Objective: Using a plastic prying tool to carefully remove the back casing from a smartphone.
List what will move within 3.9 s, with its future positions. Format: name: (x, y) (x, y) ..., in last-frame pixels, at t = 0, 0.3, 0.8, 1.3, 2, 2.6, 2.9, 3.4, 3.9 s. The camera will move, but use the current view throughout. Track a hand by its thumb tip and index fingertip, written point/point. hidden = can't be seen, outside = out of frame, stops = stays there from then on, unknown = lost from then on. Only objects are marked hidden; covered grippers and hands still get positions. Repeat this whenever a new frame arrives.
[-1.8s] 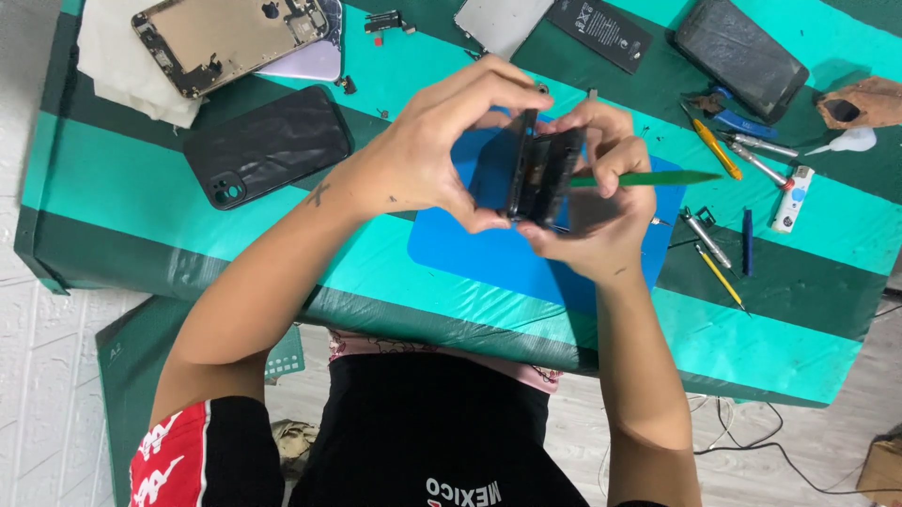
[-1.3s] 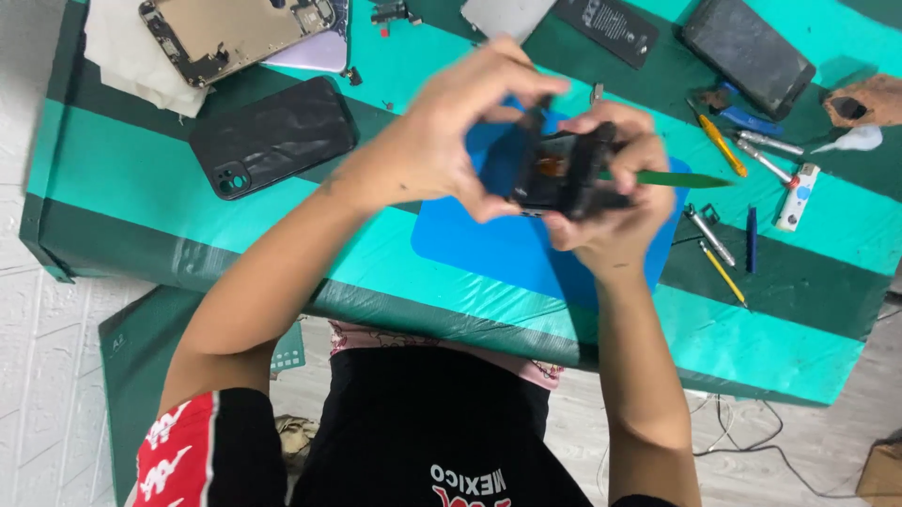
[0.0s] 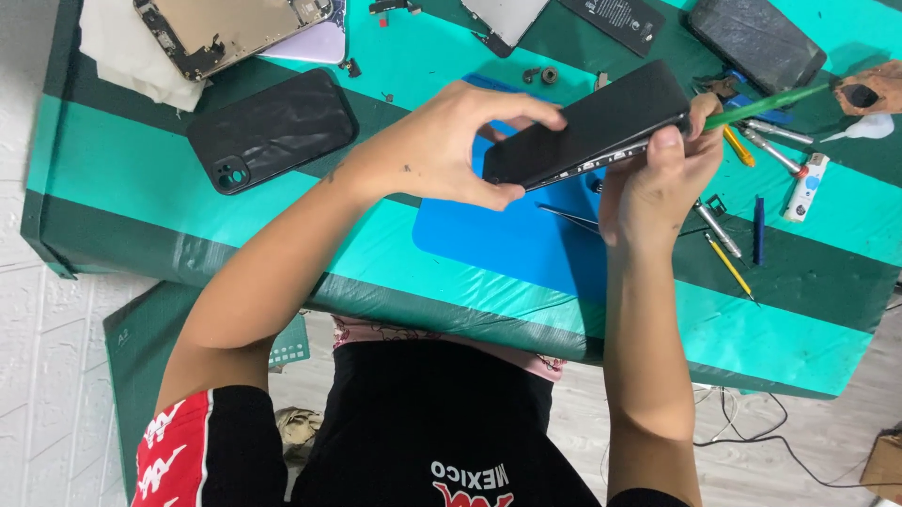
green plastic pry tool: (761, 106) (719, 96) (751, 173) (598, 280) (579, 292) (566, 286) (560, 276) (557, 267) (556, 267)
black Samsung phone body: (595, 141) (584, 150) (541, 112) (551, 146) (558, 155) (550, 142) (533, 124) (525, 125) (517, 126)
dark phone back cover: (584, 124) (562, 146) (524, 107) (538, 149) (543, 156) (531, 145) (516, 123) (513, 124) (508, 125)
left hand: (520, 196)/(560, 129) (574, 213)/(596, 66) (552, 137)/(534, 30) (565, 210)/(547, 118) (553, 213)/(555, 145) (547, 184)/(555, 125) (534, 146)/(555, 95) (534, 127)/(547, 66) (522, 108)/(515, 65)
right hand: (667, 126)/(680, 132) (602, 145)/(659, 130) (680, 159)/(705, 172) (570, 253)/(572, 234) (556, 265)/(565, 250) (540, 245)/(541, 231) (536, 236)/(533, 225) (527, 222)/(529, 218) (524, 217)/(524, 222)

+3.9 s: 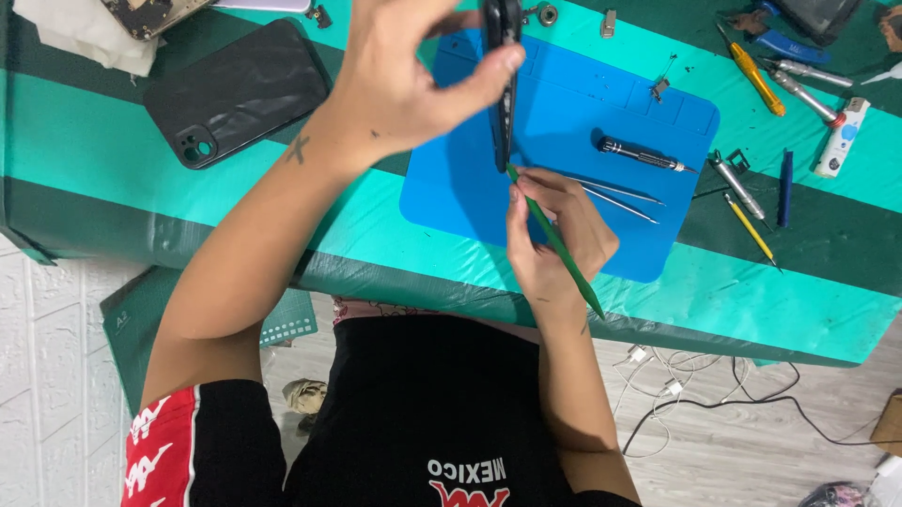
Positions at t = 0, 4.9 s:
green plastic pry tool: (554, 239) (522, 253)
left hand: (511, 55)/(500, 2) (502, 45)/(462, 12)
right hand: (518, 184)/(519, 190) (503, 184)/(505, 178)

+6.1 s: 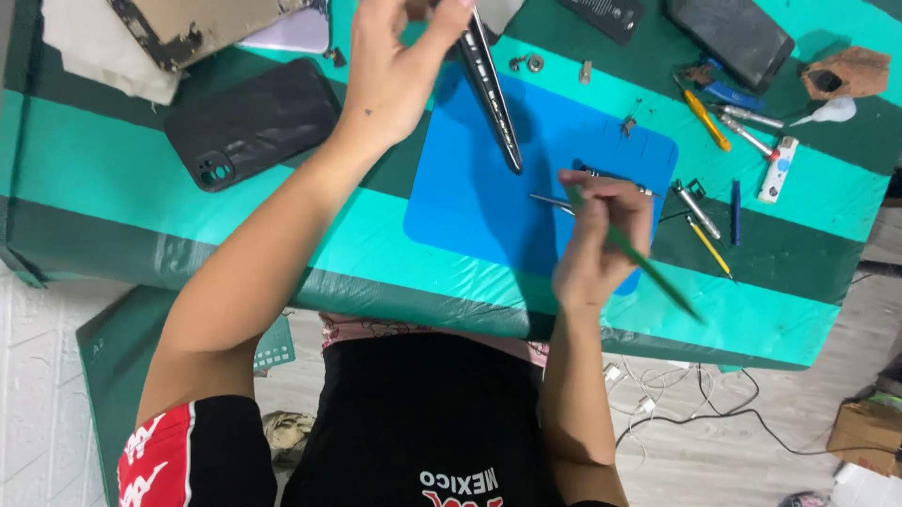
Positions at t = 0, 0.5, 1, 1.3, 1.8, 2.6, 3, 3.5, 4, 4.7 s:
green plastic pry tool: (634, 253) (611, 210) (584, 214) (587, 162) (739, 179) (770, 182) (763, 189) (771, 193) (790, 206) (716, 214)
black Samsung phone body: (492, 92) (533, 117) (521, 122) (543, 144) (606, 160) (622, 181) (603, 197) (605, 186) (628, 181) (558, 151)
dark phone back cover: (483, 92) (506, 123) (497, 125) (517, 148) (474, 89) hidden hidden outside stops
left hand: (466, 7)/outside (509, 53)/(524, 19) (509, 57)/(502, 27) (550, 148)/(542, 81) (497, 126)/(522, 39) unknown
right hand: (589, 198)/(586, 194) (542, 202)/(540, 155) (519, 190)/(530, 153) (504, 186)/(549, 143) (589, 214)/(632, 106) (620, 233)/(672, 127) (598, 252)/(665, 132) (602, 244)/(657, 136) (608, 240)/(681, 145) (568, 243)/(628, 135)

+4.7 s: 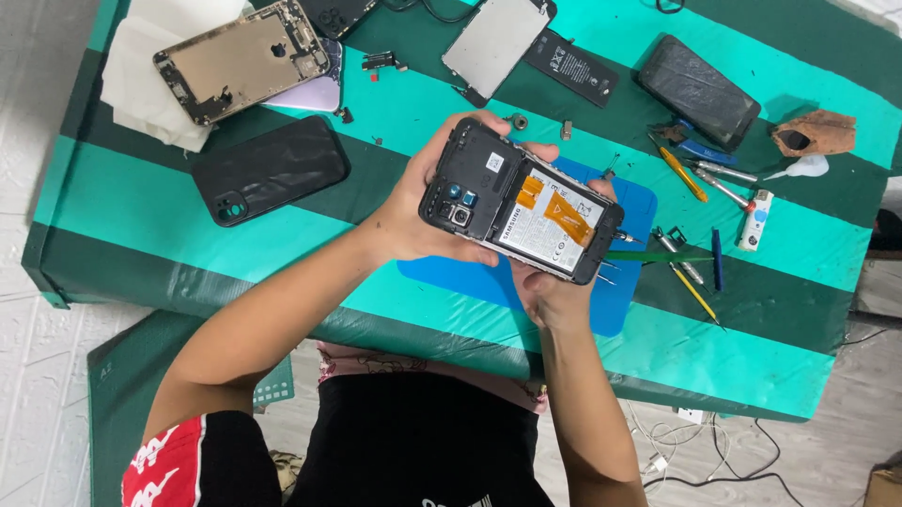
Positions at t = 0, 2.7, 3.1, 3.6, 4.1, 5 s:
green plastic pry tool: (651, 256) (667, 195) (667, 195) (667, 195) (667, 195) hidden
black Samsung phone body: (520, 200) hidden outside stops
dark gray smartphone: (696, 92) (715, 83) (720, 91) (557, 145) (537, 145) (503, 140)
right hand: (540, 282)/(595, 188) (716, 142)/(732, 85) (768, 144)/(693, 108) (600, 181)/(541, 169) (566, 186)/(555, 159) (588, 196)/(582, 186)

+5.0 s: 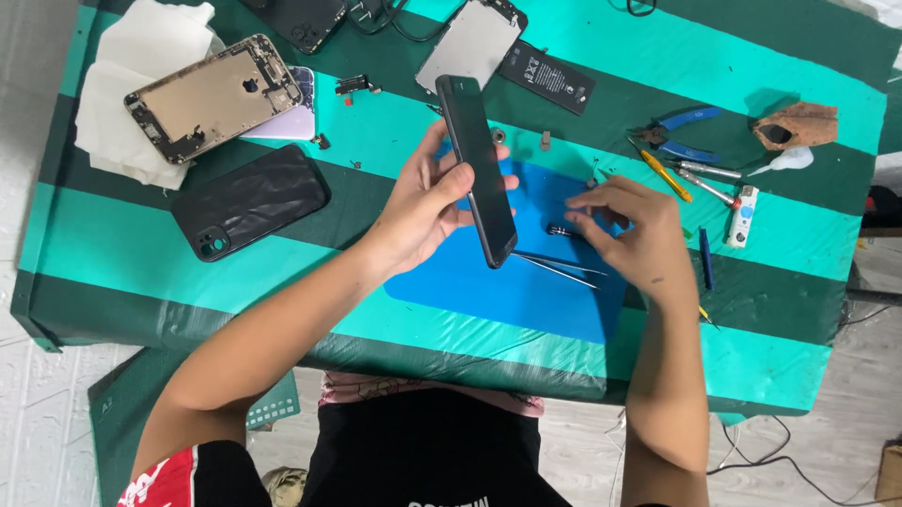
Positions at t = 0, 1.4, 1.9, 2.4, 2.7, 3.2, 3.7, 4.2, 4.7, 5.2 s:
green plastic pry tool: hidden (710, 175) (714, 361) (629, 377) (625, 383) (614, 365) (596, 365) (586, 367) (611, 309) (613, 299)
dark gray smartphone: (476, 170) (489, 209) (499, 249) (495, 263) (485, 269) (477, 259) (473, 256) (470, 257) (488, 253) (490, 254)
left hand: (468, 171)/(471, 122) (486, 243)/(459, 162) (503, 298)/(458, 202) (516, 301)/(469, 215) (513, 300)/(469, 213) (525, 291)/(469, 190) (534, 302)/(463, 196) (529, 297)/(454, 205) (504, 263)/(483, 189) (498, 253)/(507, 171)
right hand: (571, 211)/(564, 202) (720, 171)/(722, 164) (687, 350)/(674, 324) (565, 328)/(583, 337) (561, 329)/(573, 339) (563, 311)/(568, 320) (545, 303)/(553, 319) (537, 305)/(544, 318) (567, 267)/(576, 278) (571, 263)/(581, 272)

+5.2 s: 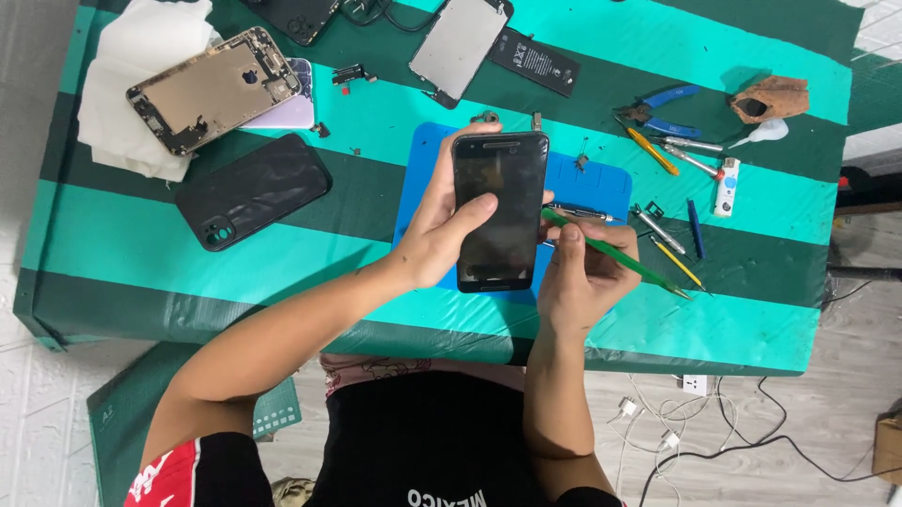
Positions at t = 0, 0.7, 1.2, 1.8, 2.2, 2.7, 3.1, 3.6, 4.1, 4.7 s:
green plastic pry tool: (616, 253) (601, 267) (590, 294) (585, 335) (586, 339) (580, 333) (589, 318) (585, 298) (578, 294) (570, 287)
dark gray smartphone: (499, 211) (487, 210) (485, 216) (482, 230) (482, 225) (482, 214) (483, 219) (475, 204) (472, 198) (454, 183)
left hand: (507, 210)/(511, 129) (521, 230)/(493, 121) (514, 237)/(496, 116) (509, 265)/(493, 119) (511, 261)/(481, 136) (513, 248)/(468, 145) (519, 249)/(466, 161) (527, 228)/(474, 127) (520, 213)/(470, 127) (497, 199)/(445, 98)
right hand: (573, 228)/(582, 236) (554, 238)/(566, 248) (536, 256)/(551, 270) (524, 286)/(530, 294) (550, 296)/(530, 287) (542, 276)/(531, 272) (547, 268)/(536, 263) (542, 249)/(531, 244) (528, 248)/(518, 246) (506, 260)/(506, 254)

